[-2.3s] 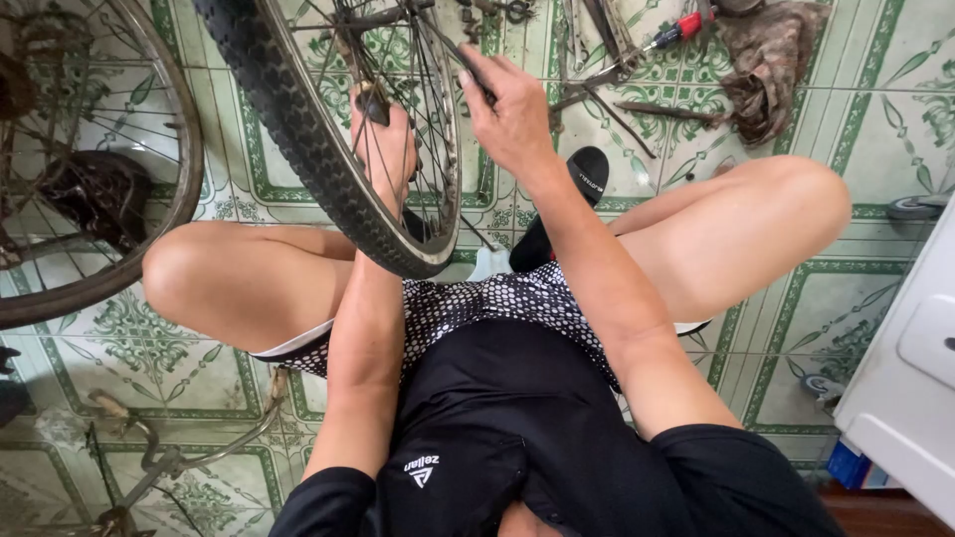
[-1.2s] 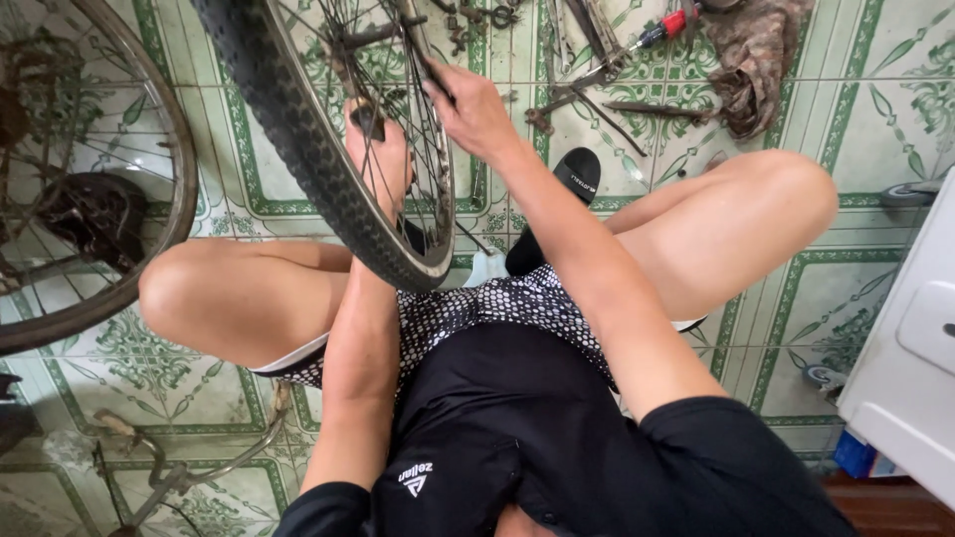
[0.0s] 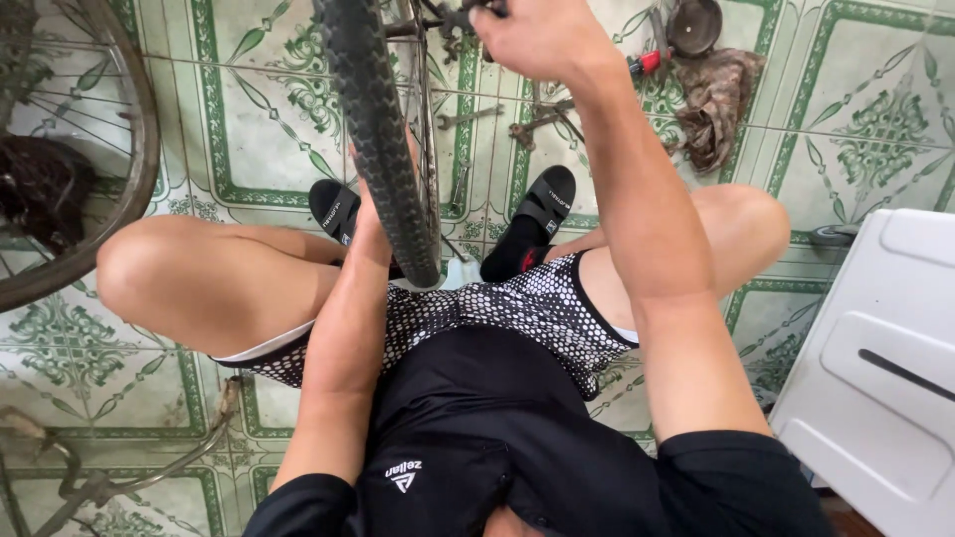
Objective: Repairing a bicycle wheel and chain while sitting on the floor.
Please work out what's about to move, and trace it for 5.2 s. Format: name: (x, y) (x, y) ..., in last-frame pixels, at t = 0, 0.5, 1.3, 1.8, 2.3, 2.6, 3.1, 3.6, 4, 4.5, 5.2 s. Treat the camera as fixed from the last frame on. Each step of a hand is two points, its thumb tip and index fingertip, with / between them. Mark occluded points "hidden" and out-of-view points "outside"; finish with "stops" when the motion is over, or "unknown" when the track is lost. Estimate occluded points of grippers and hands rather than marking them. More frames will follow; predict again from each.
bicycle wheel with knobby black tire: (382, 112) (391, 115) (356, 109) (346, 102) (368, 104) (352, 105) (370, 111) (376, 114) (374, 121) (362, 115) (327, 111)
dark flat wrench: (477, 9) (433, 20) (450, 70) (449, 80) (454, 59) (494, 68) (473, 74) (453, 72) (441, 77) (447, 75) (473, 89)
black and yellow handled tool: hidden hidden (377, 105) (371, 108) (382, 122) (369, 110) hidden hidden hidden (381, 114) (354, 114)
left hand: (393, 125)/(400, 130) (392, 121)/(400, 128) (401, 118)/(381, 98) (395, 125)/(379, 101) (398, 122)/(393, 126) (384, 126)/(380, 122) (398, 128)/(395, 129) (403, 125)/(402, 132) (403, 134)/(401, 129) (394, 119)/(378, 103) (379, 122)/(358, 101)
right hand: (475, 13)/(483, 6) (461, 32)/(461, 36) (463, 100)/(469, 54) (445, 110)/(457, 66) (452, 71)/(457, 59) (482, 86)/(491, 77) (476, 102)/(488, 86) (456, 102)/(462, 79) (447, 107)/(454, 68) (440, 94)/(442, 53) (467, 93)/(472, 82)

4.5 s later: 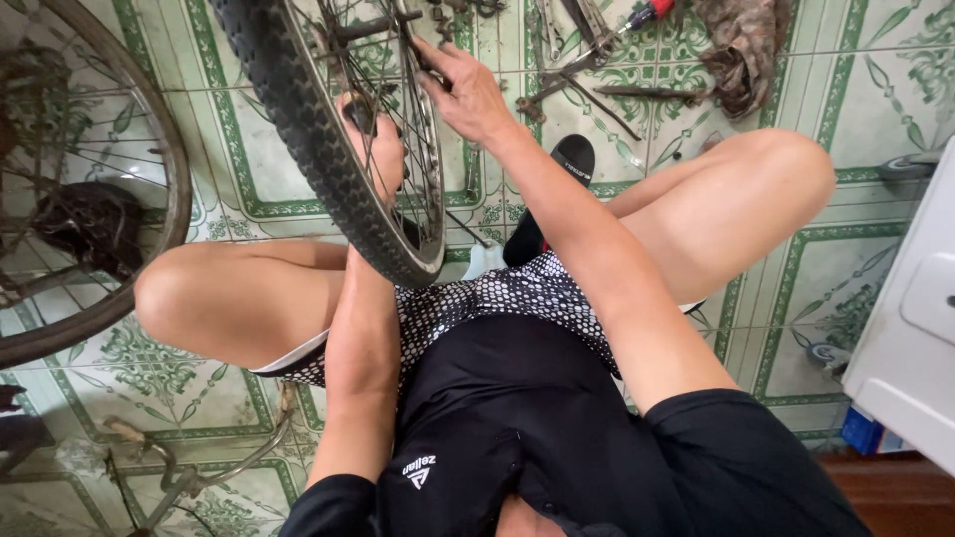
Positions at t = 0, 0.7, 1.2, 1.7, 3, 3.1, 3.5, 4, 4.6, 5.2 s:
bicycle wheel with knobby black tire: (340, 113) (310, 113) (341, 123) (358, 120) (358, 125) (347, 125) (286, 121) (299, 126) (325, 124) (369, 124)
dark flat wrench: (422, 57) (459, 65) (422, 27) (395, 21) (412, 63) (411, 70) (403, 67) (396, 40) (449, 79) (432, 35)
black and yellow handled tool: (360, 109) (337, 112) (352, 114) hidden hidden (359, 119) (340, 126) (339, 125) (343, 120) hidden
left hand: (373, 112)/(355, 98) (362, 117)/(340, 97) (368, 114)/(373, 125) (391, 129)/(385, 123) (343, 129)/(327, 111) (349, 124)/(330, 105) (362, 130)/(343, 115) (364, 132)/(340, 110) (366, 122)/(351, 121) (384, 136)/(393, 143)
right hand: (419, 78)/(413, 33) (452, 70)/(458, 57) (433, 44)/(444, 43) (402, 40)/(415, 35) (426, 100)/(426, 54) (417, 94)/(419, 49) (409, 89)/(404, 43) (399, 48)/(389, 20) (451, 99)/(452, 92) (442, 55)/(445, 37)

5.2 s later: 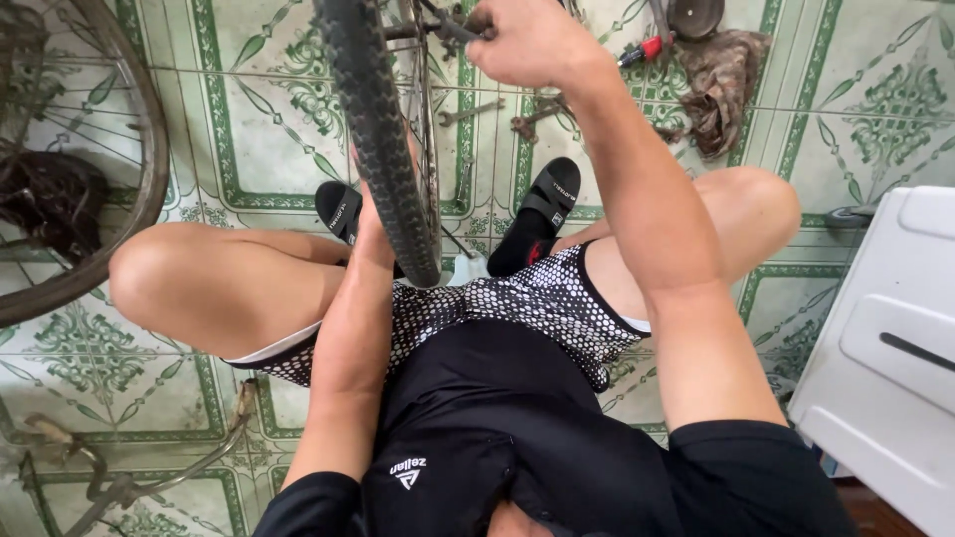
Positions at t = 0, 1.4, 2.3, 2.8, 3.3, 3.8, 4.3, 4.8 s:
bicycle wheel with knobby black tire: (379, 113) (355, 112) (325, 118) (317, 125) (329, 127) (311, 122) (315, 104) (346, 113)
dark flat wrench: (466, 28) (431, 76) (430, 41) (425, 35) (420, 30) (415, 24) outside (455, 39)
black and yellow handled tool: hidden (370, 120) (351, 109) (345, 112) (346, 119) (344, 124) (352, 121) (365, 118)
left hand: (393, 126)/(399, 135) (389, 121)/(380, 108) (373, 118)/(367, 108) (368, 116)/(359, 106) (377, 127)/(351, 116) (371, 128)/(360, 118) (375, 127)/(366, 115) (388, 144)/(375, 125)
right hand: (474, 47)/(476, 33) (433, 100)/(442, 56) (434, 49)/(423, 21) unknown

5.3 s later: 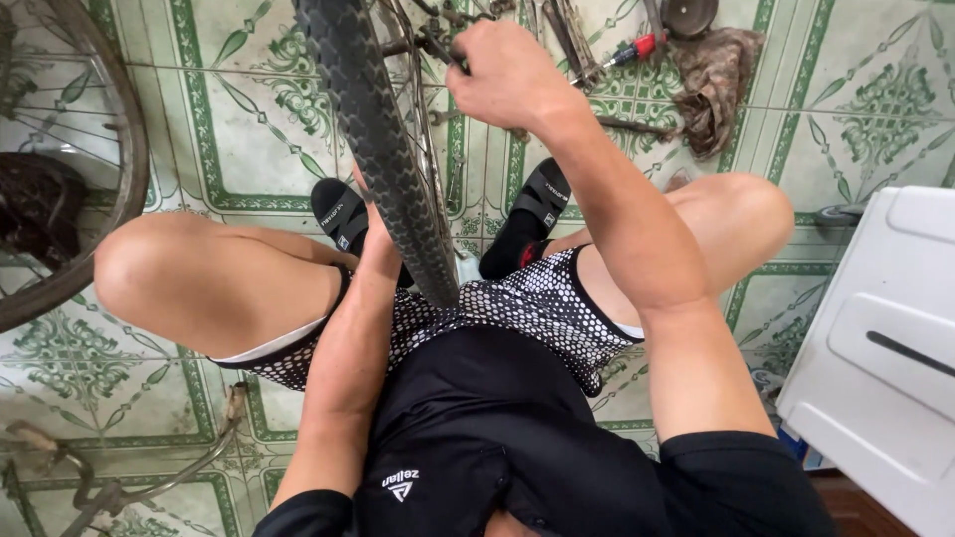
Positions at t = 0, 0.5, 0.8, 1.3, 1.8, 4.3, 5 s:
bicycle wheel with knobby black tire: (379, 127) (386, 127) (355, 132) (345, 126) (334, 116) (353, 105) (341, 98)
dark flat wrench: (445, 52) (431, 53) (420, 88) (429, 83) (436, 51) hidden (465, 20)
black and yellow handled tool: (370, 132) (372, 140) (373, 145) (365, 136) (367, 130) (372, 118) (369, 113)
left hand: (377, 142)/(391, 153) (381, 148)/(396, 155) (398, 160)/(388, 152) (396, 155)/(380, 136) (386, 131)/(376, 113) (391, 125)/(368, 124) (390, 112)/(375, 97)
right hand: (455, 68)/(470, 74) (448, 98)/(463, 102) (446, 136)/(444, 89) (434, 115)/(439, 68) (441, 69)/(431, 29) (433, 31)/(440, 29) (466, 46)/(475, 49)

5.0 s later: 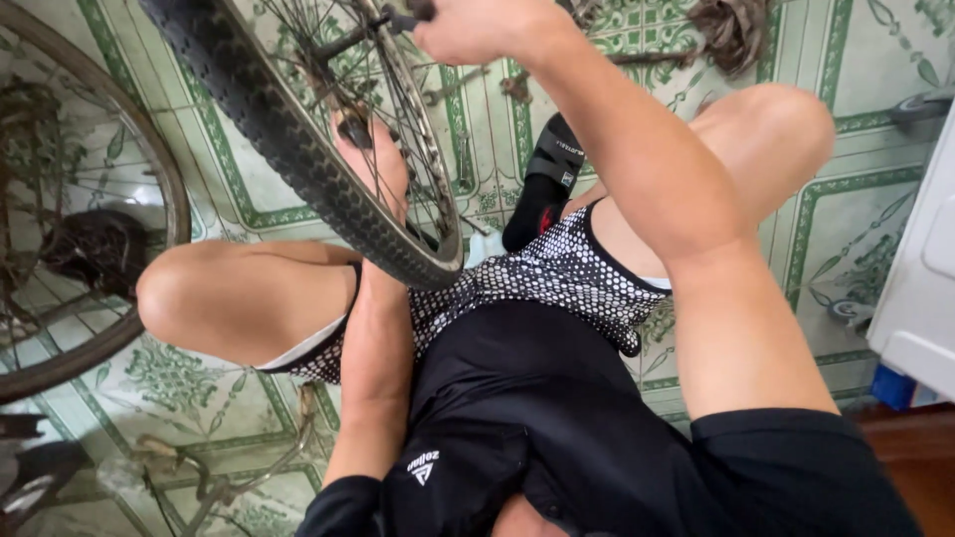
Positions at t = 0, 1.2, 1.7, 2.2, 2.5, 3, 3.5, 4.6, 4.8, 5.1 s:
bicycle wheel with knobby black tire: (322, 119) (334, 126) (300, 95) (304, 113) (290, 128) (296, 134) (285, 135) (302, 150) (302, 151) (319, 152)
dark flat wrench: (418, 12) (413, 72) (400, 71) (397, 61) (390, 32) (410, 15) (425, 86) (405, 65) (385, 55) (369, 56)
black and yellow handled tool: (352, 127) (359, 132) (347, 129) (343, 135) (341, 135) (339, 136) (334, 132) (332, 141) stops
left hand: (372, 122)/(356, 110) (379, 127)/(359, 125) (369, 130)/(345, 113) (364, 137)/(325, 118) (364, 143)/(347, 120) (365, 140)/(346, 118) (363, 134)/(349, 120) (356, 139)/(342, 129) (355, 138)/(340, 127) (360, 140)/(350, 133)
right hand: (423, 40)/(436, 39) (405, 90)/(401, 53) (400, 86)/(389, 44) (396, 66)/(387, 31) (393, 44)/(379, 17) (406, 32)/(412, 17) (409, 92)/(403, 99) (414, 79)/(404, 58) (396, 69)/(391, 56) (389, 73)/(394, 66)

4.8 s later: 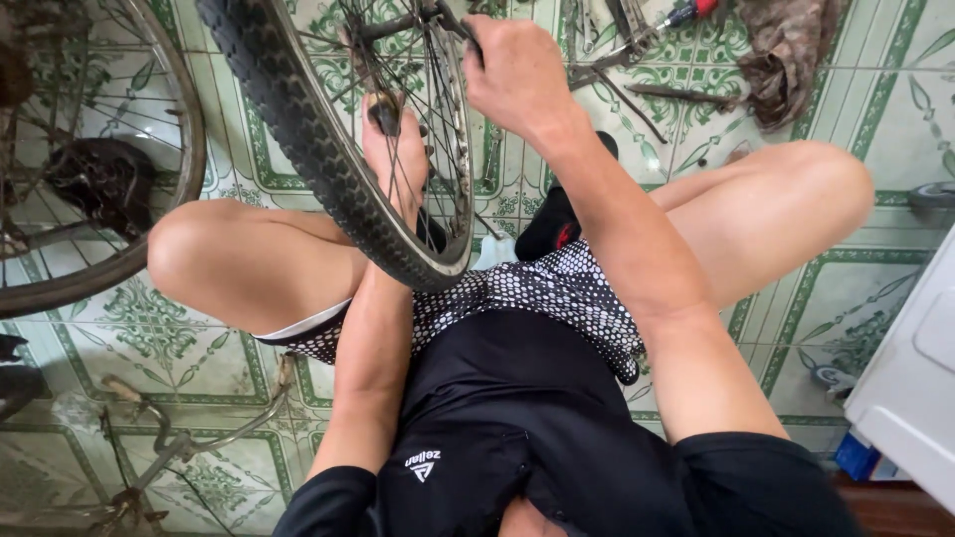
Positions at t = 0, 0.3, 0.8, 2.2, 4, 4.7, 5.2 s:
bicycle wheel with knobby black tire: (352, 113) (367, 117) (389, 118) (369, 100) (411, 109) (352, 113) (319, 98)
dark flat wrench: (461, 30) (443, 28) (439, 23) (451, 13) hidden (451, 71) (439, 48)
black and yellow handled tool: (384, 109) (389, 111) (406, 109) (394, 113) hidden (393, 123) (385, 124)
left hand: (406, 109)/(394, 96) (411, 113)/(400, 104) (421, 117)/(409, 110) (415, 115)/(399, 98) (403, 98)/(400, 78) (414, 118)/(396, 97) (408, 124)/(396, 101)
right hand: (469, 45)/(466, 32) (460, 49)/(465, 43) (457, 51)/(461, 36) (473, 38)/(461, 9) unknown

